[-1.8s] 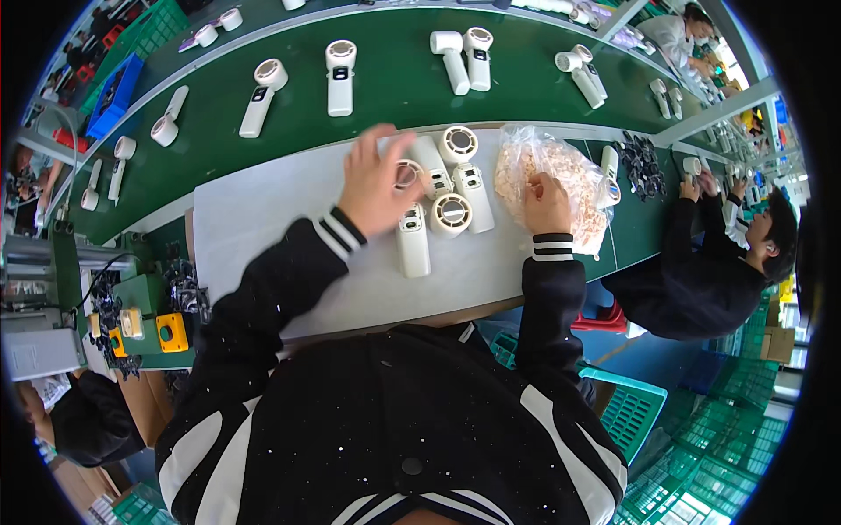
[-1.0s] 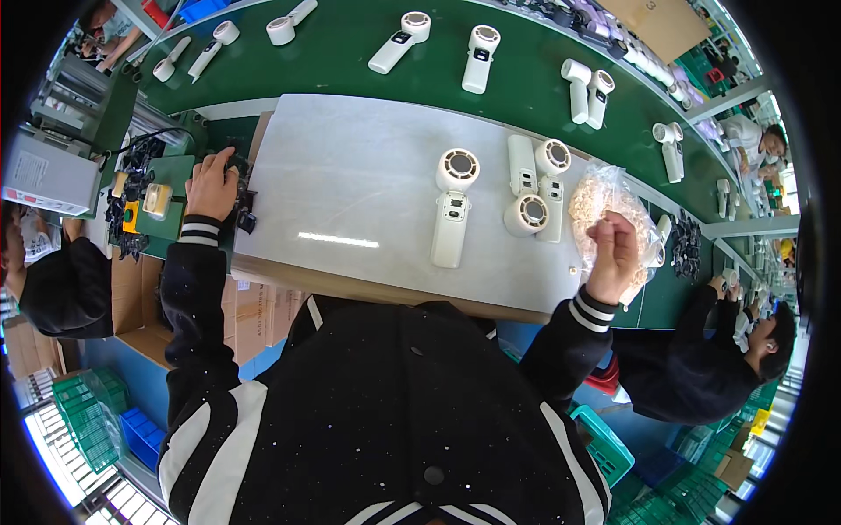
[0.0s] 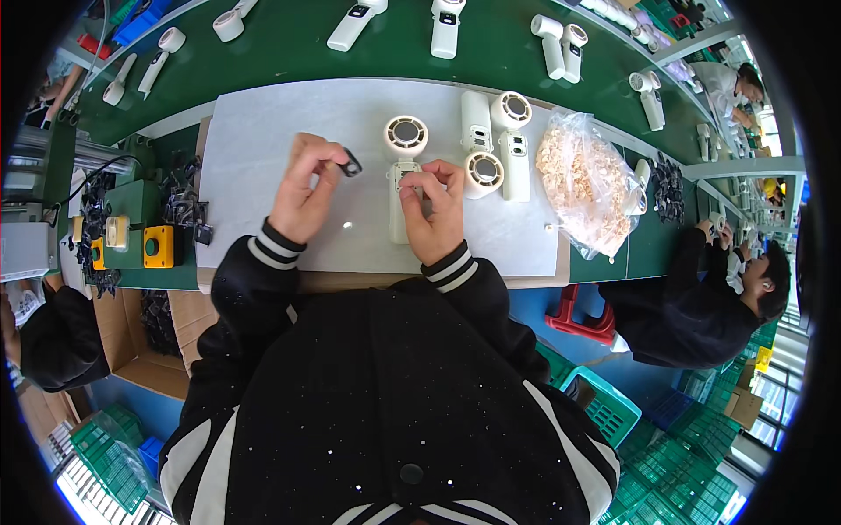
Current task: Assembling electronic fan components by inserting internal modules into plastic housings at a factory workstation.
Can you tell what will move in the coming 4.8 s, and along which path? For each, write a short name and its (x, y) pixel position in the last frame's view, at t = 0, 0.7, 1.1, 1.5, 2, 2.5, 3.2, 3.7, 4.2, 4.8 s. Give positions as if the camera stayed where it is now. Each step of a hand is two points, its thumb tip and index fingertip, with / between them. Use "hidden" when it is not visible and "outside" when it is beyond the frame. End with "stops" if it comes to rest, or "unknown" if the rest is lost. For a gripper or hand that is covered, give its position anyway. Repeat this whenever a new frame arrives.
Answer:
white handheld fan: (403, 177) (403, 177) (403, 177) (407, 178) (409, 178) (412, 141) (455, 63) outside outside outside
white handheld fan: (234, 20) (234, 20) (234, 20) (234, 20) (234, 20) (234, 20) (234, 20) (234, 20) outside (356, 160)
small black display cover: (348, 161) (402, 171) (406, 164) (410, 171) (414, 170) (411, 146) (424, 39) outside stops
left hand: (333, 169)/(340, 161) (393, 187)/(396, 158) (393, 181)/(396, 152) (388, 176)/(389, 152) (397, 181)/(394, 161) (394, 166)/(392, 138) (395, 105)/(391, 94) (389, 3)/(381, 11) (324, 4)/(299, 3) (326, 138)/(353, 114)
right hand: (407, 194)/(407, 187) (416, 179)/(423, 180) (418, 178)/(427, 180) (416, 176)/(424, 181) (417, 183)/(424, 165) (412, 160)/(413, 143) (413, 92)/(409, 93) (580, 148)/(581, 133) (570, 190)/(573, 186) (592, 189)/(591, 184)

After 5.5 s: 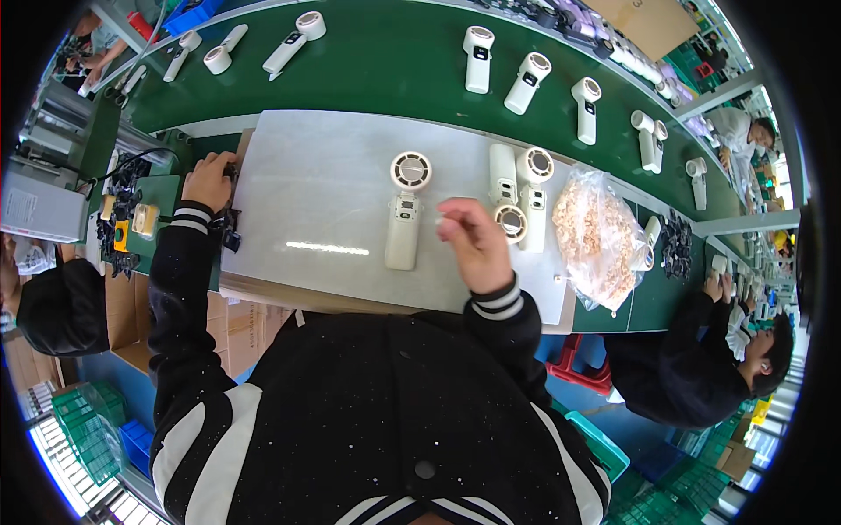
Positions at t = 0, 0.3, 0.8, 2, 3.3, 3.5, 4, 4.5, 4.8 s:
white handheld fan: (406, 210) (406, 210) (406, 210) (414, 182) (485, 63) stops
white handheld fan: (506, 193) (506, 193) (506, 193) (506, 193) (492, 198) (440, 193) (411, 213) stops
small black display cover: hidden (266, 158) (395, 202) (416, 195) (486, 58) stops
tiny cream button: (440, 220) (406, 214) hidden hidden hidden hidden hidden hidden hidden
left hand: (224, 179)/(231, 157) (266, 173)/(269, 160) (382, 203)/(388, 184) (403, 204)/(406, 178) (458, 210)/(500, 211) (427, 205)/(452, 194) (426, 207)/(397, 174) (232, 219)/(232, 206) (231, 218)/(236, 206)
right hand: (448, 223)/(444, 212) (413, 223)/(415, 216) (414, 211)/(426, 203) (422, 201)/(428, 182) (581, 236)/(586, 232) (589, 235)/(593, 242) (607, 230)/(606, 226) (435, 225)/(438, 218) (411, 228)/(412, 220)

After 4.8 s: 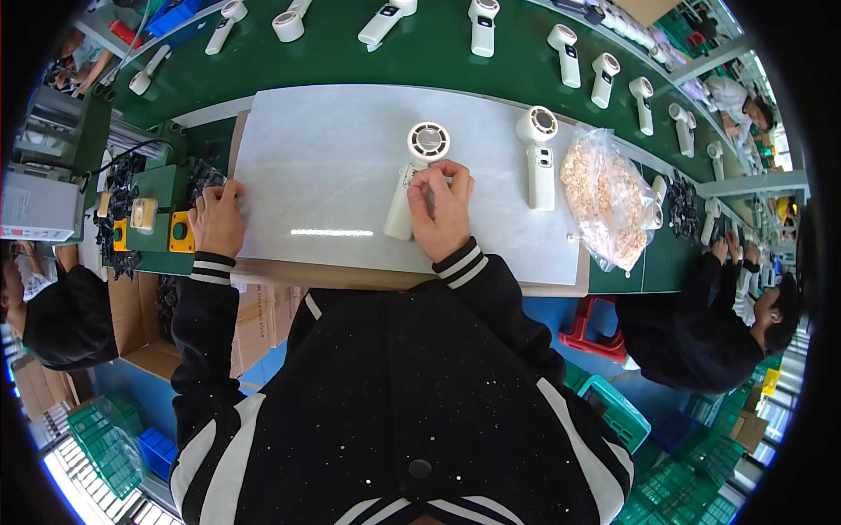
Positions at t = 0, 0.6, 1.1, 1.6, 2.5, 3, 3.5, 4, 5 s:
white handheld fan: (414, 180) (419, 179) (416, 181) (420, 174) (423, 63) (426, 23) stops
white handheld fan: (292, 18) (292, 18) (292, 18) (292, 18) (292, 18) (360, 6) (370, 83) (384, 169) (384, 169)
small black display cover: hidden (377, 176) (417, 176) (422, 169) (425, 62) (426, 18) stops
left hand: (230, 205)/(235, 191) (358, 173)/(361, 161) (404, 169)/(405, 160) (412, 180)/(416, 160) (414, 58)/(412, 56) (370, 19)/(351, 3) (329, 83)/(349, 63) (292, 145)/(314, 118) (312, 154)/(314, 139)
right hand: (416, 194)/(416, 186) (432, 177)/(442, 172) (419, 179)/(438, 189) (426, 184)/(433, 168) (471, 122)/(498, 90) (629, 233)/(624, 222) (601, 201)/(603, 196) (596, 197)/(594, 188) (599, 178)/(600, 177)

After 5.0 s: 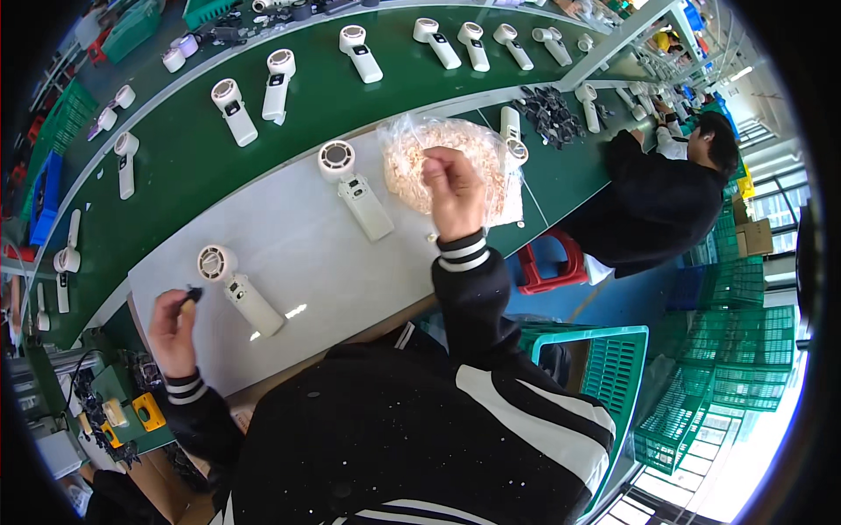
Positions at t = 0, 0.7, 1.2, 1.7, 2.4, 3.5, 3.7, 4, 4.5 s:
white handheld fan: (239, 289) (239, 289) (239, 291) (246, 286) (239, 272) (246, 267) (252, 264) (249, 250) (250, 250)
small black display cover: (193, 294) (226, 291) (220, 292) (245, 284) (240, 273) (248, 267) (257, 261) (256, 248) (258, 251)
left hand: (188, 306)/(182, 294) (221, 302)/(219, 293) (214, 303)/(214, 296) (237, 294)/(232, 291) (240, 294)/(224, 269) (249, 290)/(232, 262) (257, 287)/(236, 260) (259, 280)/(234, 251) (273, 279)/(229, 249)
right hand: (422, 167)/(424, 165) (257, 288)/(253, 285) (248, 285)/(245, 274) (250, 282)/(252, 271) (251, 279)/(239, 257) (250, 275)/(247, 250) (251, 274)/(254, 255) (259, 261)/(255, 252) (265, 262)/(259, 250)

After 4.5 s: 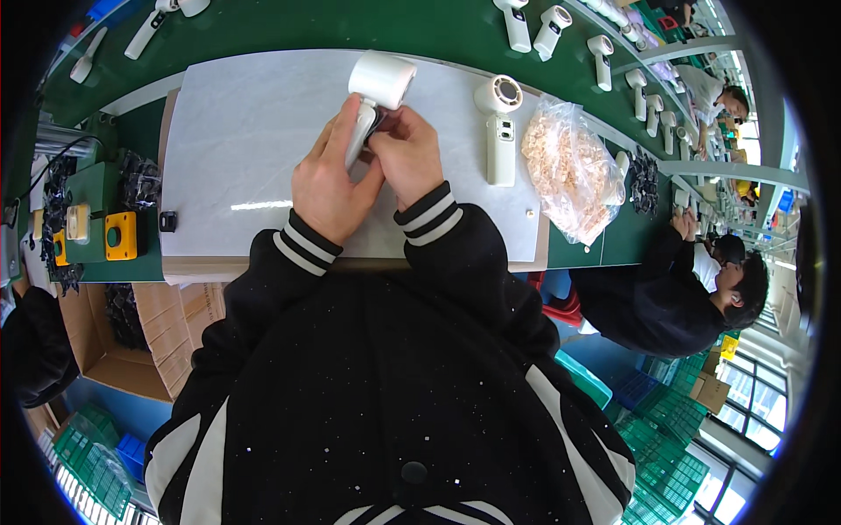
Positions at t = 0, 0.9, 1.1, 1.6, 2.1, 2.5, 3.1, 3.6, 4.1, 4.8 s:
white handheld fan: (371, 114) (372, 142) (372, 142) (406, 126) (396, 126) (395, 127) (386, 55) outside stops
white handheld fan: (195, 5) (195, 5) (195, 5) (195, 5) (195, 5) (195, 5) (195, 5) (195, 5) outside (355, 142)
small black display cover: (377, 121) (377, 135) (378, 137) (415, 126) (408, 137) (396, 91) (386, 52) outside stops
left hand: (377, 157)/(357, 96) (348, 172)/(345, 163) (341, 173)/(341, 168) (321, 129)/(343, 107) (323, 123)/(352, 99) (327, 118)/(361, 101) (352, 54)/(364, 48) outside outside (377, 105)/(370, 82)
right hand: (373, 136)/(371, 120) (357, 146)/(384, 129) (356, 148)/(382, 133) (371, 138)/(390, 116) (360, 150)/(366, 124) (367, 141)/(363, 118) (406, 104)/(422, 85) (582, 191)/(582, 183) (541, 173)/(547, 173) (570, 171)/(569, 170)

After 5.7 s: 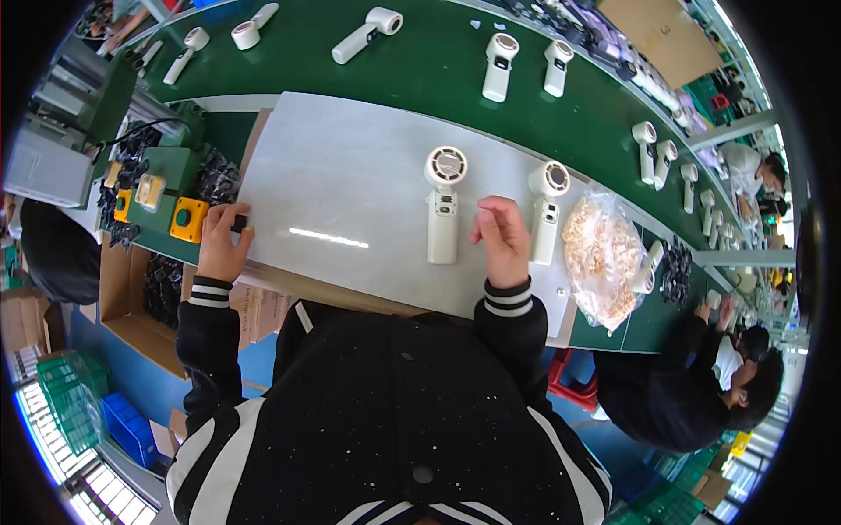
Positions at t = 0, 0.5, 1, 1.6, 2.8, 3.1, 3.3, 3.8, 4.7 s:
white handheld fan: (444, 205) (444, 205) (444, 202) (443, 203) (478, 179) (475, 141) (500, 113) (531, 83) (531, 83)
white handheld fan: (254, 26) (254, 26) (254, 26) (254, 26) (254, 26) (254, 26) (254, 26) (320, 19) (408, 208)
small black display cover: (239, 223) (268, 181) (424, 192) (444, 197) (472, 197) (477, 137) (503, 105) (534, 80) (534, 80)
left hand: (244, 231)/(242, 209) (268, 181)/(272, 161) (410, 199)/(418, 175) (433, 199)/(426, 182) (455, 187)/(459, 168) (445, 121)/(449, 112) (384, 52)/(382, 45) (335, 33)/(314, 22) (245, 151)/(260, 130)
right hand: (485, 215)/(483, 206) (449, 216)/(451, 209) (448, 209)/(457, 197) (452, 204)/(459, 201) (470, 186)/(472, 173) (455, 174)/(447, 179) (485, 134)/(475, 143) (627, 262)/(627, 252) (592, 262)/(593, 263)

